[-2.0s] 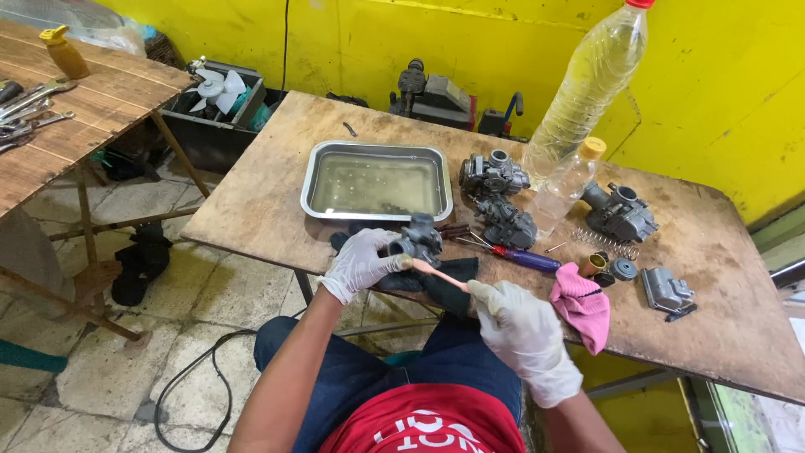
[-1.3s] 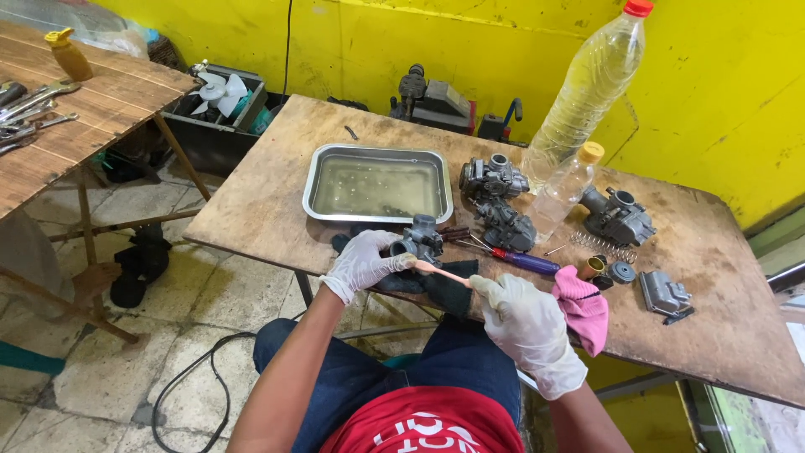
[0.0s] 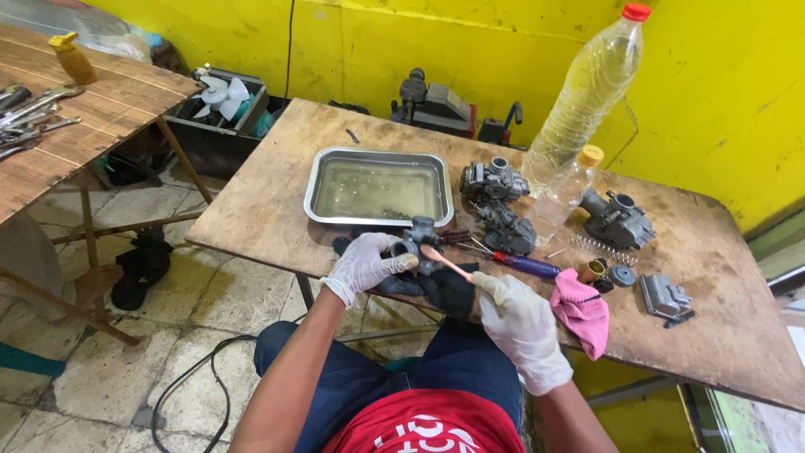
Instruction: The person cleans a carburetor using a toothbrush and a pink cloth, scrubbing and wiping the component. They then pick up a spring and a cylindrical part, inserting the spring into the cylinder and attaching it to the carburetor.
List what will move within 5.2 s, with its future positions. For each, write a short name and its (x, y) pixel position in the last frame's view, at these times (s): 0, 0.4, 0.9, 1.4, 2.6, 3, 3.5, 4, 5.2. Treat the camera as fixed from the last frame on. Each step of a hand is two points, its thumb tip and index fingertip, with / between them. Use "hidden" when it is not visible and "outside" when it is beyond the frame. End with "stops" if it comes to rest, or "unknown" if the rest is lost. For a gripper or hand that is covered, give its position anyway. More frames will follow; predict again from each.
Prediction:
pink toothbrush: (462, 273) (475, 273) (475, 273) (459, 277) (445, 218) (445, 216) (444, 221) (476, 266) (465, 246)
left hand: (420, 262)/(414, 251) (423, 267)/(417, 250) (422, 268)/(416, 251) (423, 272)/(413, 251) (418, 252)/(408, 220) (416, 248)/(415, 220) (422, 251)/(416, 225) (415, 243)/(401, 236) (412, 235)/(402, 239)
right hand: (485, 293)/(478, 286) (495, 295)/(493, 284) (498, 291)/(492, 283) (471, 295)/(470, 275) (442, 238)/(439, 221) (445, 235)/(441, 217) (442, 234)/(439, 211) (488, 287)/(483, 270) (470, 241)/(479, 249)

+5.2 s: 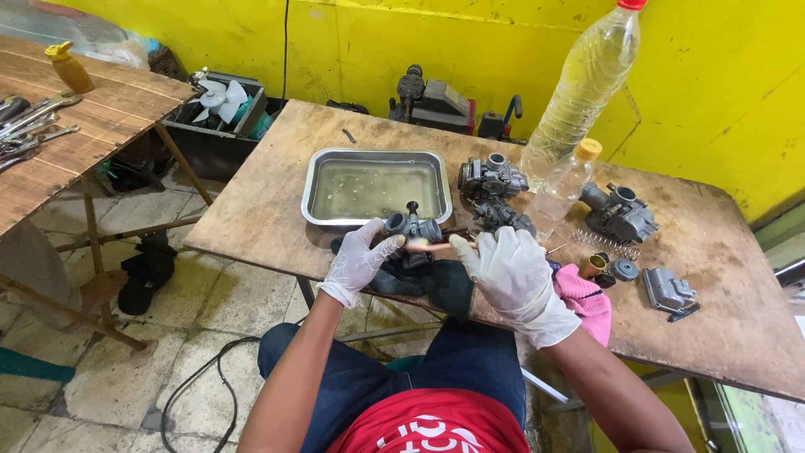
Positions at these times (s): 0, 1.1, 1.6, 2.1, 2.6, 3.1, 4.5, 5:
pink toothbrush: (460, 245) (460, 244) (465, 254) (456, 253) (461, 252) (478, 253) (469, 244) (465, 235)
right hand: (465, 241)/(475, 249) (470, 248)/(483, 260) (484, 250)/(483, 261) (475, 243)/(477, 257) (480, 252)/(480, 259) (493, 262)/(508, 260) (493, 237)/(488, 242) (488, 227)/(492, 242)

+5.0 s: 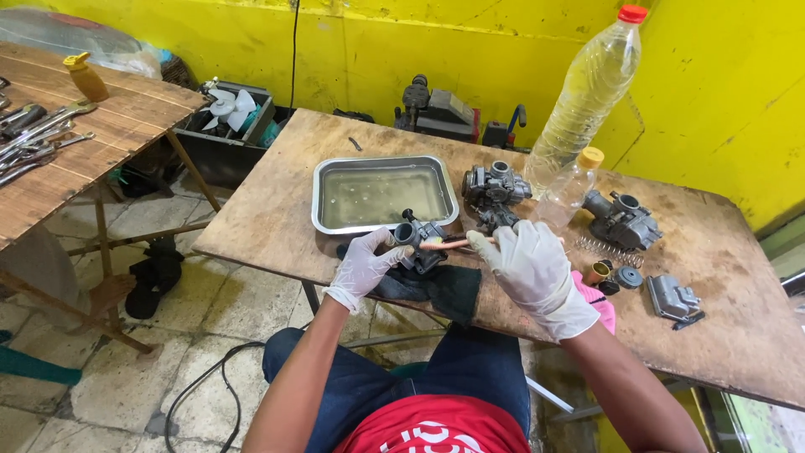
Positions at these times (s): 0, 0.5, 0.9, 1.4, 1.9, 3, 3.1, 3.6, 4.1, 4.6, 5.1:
pink toothbrush: (470, 242) (473, 259) (473, 263) (471, 275) (480, 270) (494, 282) (493, 282) (498, 298) stops
pink cloth: (597, 305) (597, 305) (597, 305) (597, 305) (597, 305) (597, 305) (597, 305) (567, 293) (564, 299) (578, 289) (526, 253)
left hand: (418, 249)/(406, 247) (413, 249)/(402, 249) (414, 250)/(403, 249) (419, 256)/(405, 256) (422, 247)/(408, 250) (422, 252)/(411, 250) (421, 253)/(410, 251) (416, 258)/(416, 245) (416, 262)/(414, 252) (416, 260)/(414, 246) (422, 270)/(407, 261)
right hand: (493, 234)/(497, 249) (494, 263)/(480, 259) (482, 274)/(477, 275) (497, 290)/(496, 287) (498, 289)/(493, 278) (499, 301)/(497, 287) (498, 299)/(494, 284) (558, 304)/(571, 280) (544, 299)/(553, 276) (591, 297)/(565, 291) (546, 243)/(562, 220)

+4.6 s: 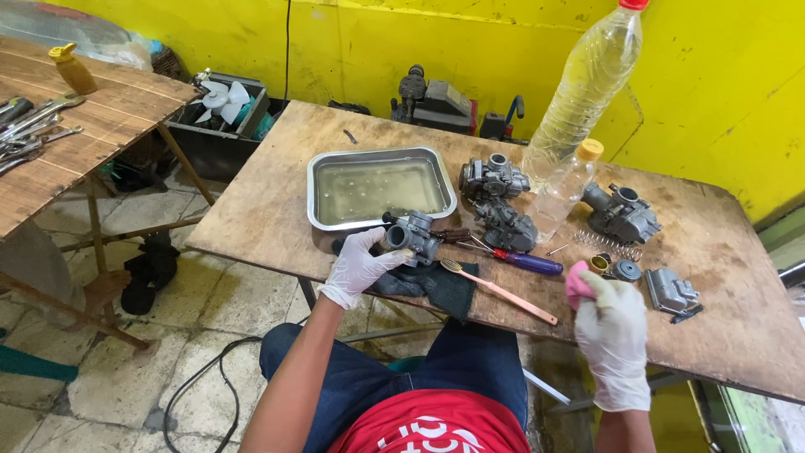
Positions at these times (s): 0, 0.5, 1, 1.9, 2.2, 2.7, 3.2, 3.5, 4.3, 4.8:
grey metal carburetor body: (413, 238) (417, 243) (399, 249) (416, 243) (404, 247) (405, 242) (413, 231) (380, 240) (375, 247) (372, 256)
pink cloth: (579, 286) (522, 252) (407, 243) (467, 209) (411, 228) (427, 236) (437, 222) (406, 231) (405, 220) (388, 248)
left hand: (412, 255)/(411, 240) (418, 265)/(404, 256) (416, 266)/(401, 259) (419, 264)/(401, 258) (419, 263)/(401, 258) (413, 269)/(395, 239) (412, 281)/(398, 205) (383, 260)/(403, 206) (393, 269)/(371, 229) (399, 279)/(380, 230)
right hand: (590, 291)/(564, 285) (545, 238)/(561, 214) (394, 224)/(403, 228) (485, 175)/(492, 160) (404, 227)/(400, 210) (410, 217)/(409, 208) (428, 203)/(425, 190) (400, 221)/(396, 210) (411, 191)/(391, 195) (377, 234)/(383, 244)

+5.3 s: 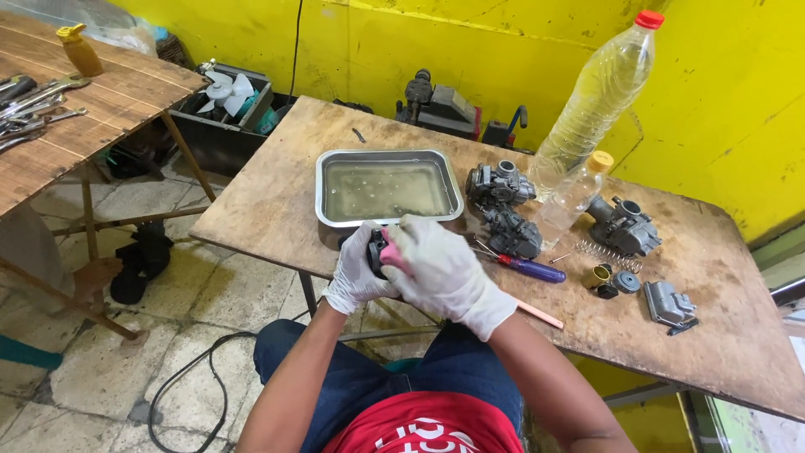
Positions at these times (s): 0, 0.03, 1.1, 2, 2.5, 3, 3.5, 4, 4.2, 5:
grey metal carburetor body: (379, 253) (379, 252) (391, 246) (386, 242) (387, 254) (396, 261) (398, 249) stops
pink cloth: (391, 254) (390, 256) (427, 257) (429, 261) (403, 229) (409, 236) (429, 258) (432, 259) (432, 255) (449, 256)
left hand: (410, 285)/(389, 237) (409, 284)/(389, 238) (414, 274)/(386, 233) (410, 265)/(379, 225) (410, 274)/(388, 237) (427, 285)/(393, 244) (428, 285)/(395, 214) (423, 270)/(400, 233) (423, 265)/(396, 232) (423, 252)/(394, 233)
right hand: (388, 266)/(389, 236) (390, 268)/(389, 240) (426, 267)/(410, 236) (437, 243)/(431, 233) (396, 218)/(395, 207) (404, 254)/(392, 231) (419, 271)/(421, 240) (414, 263)/(421, 245) (412, 259)/(431, 227) (425, 256)/(433, 231)

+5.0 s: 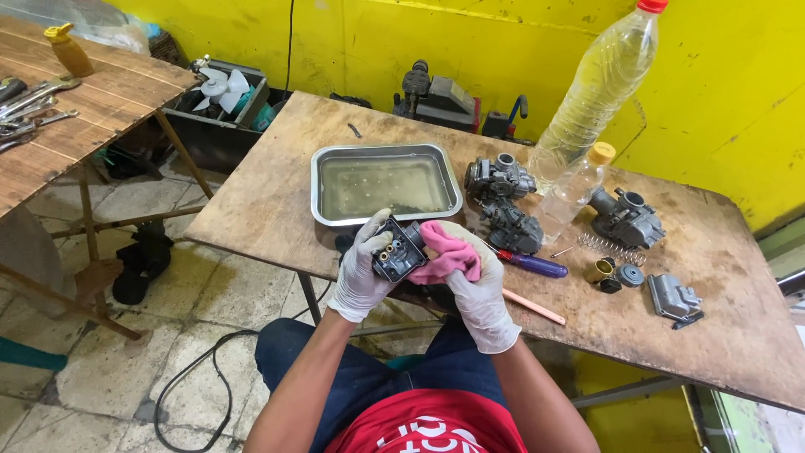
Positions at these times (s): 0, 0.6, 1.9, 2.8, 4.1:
pink cloth: (447, 255) (406, 287) (406, 258) (407, 250) (458, 214)
left hand: (420, 252)/(390, 233) (406, 255)/(391, 240) (411, 260)/(370, 210) (406, 254)/(372, 213) (424, 276)/(405, 228)
right hand: (422, 256)/(429, 230) (413, 294)/(403, 263) (414, 255)/(415, 243) (402, 249)/(405, 244) (459, 189)/(472, 197)

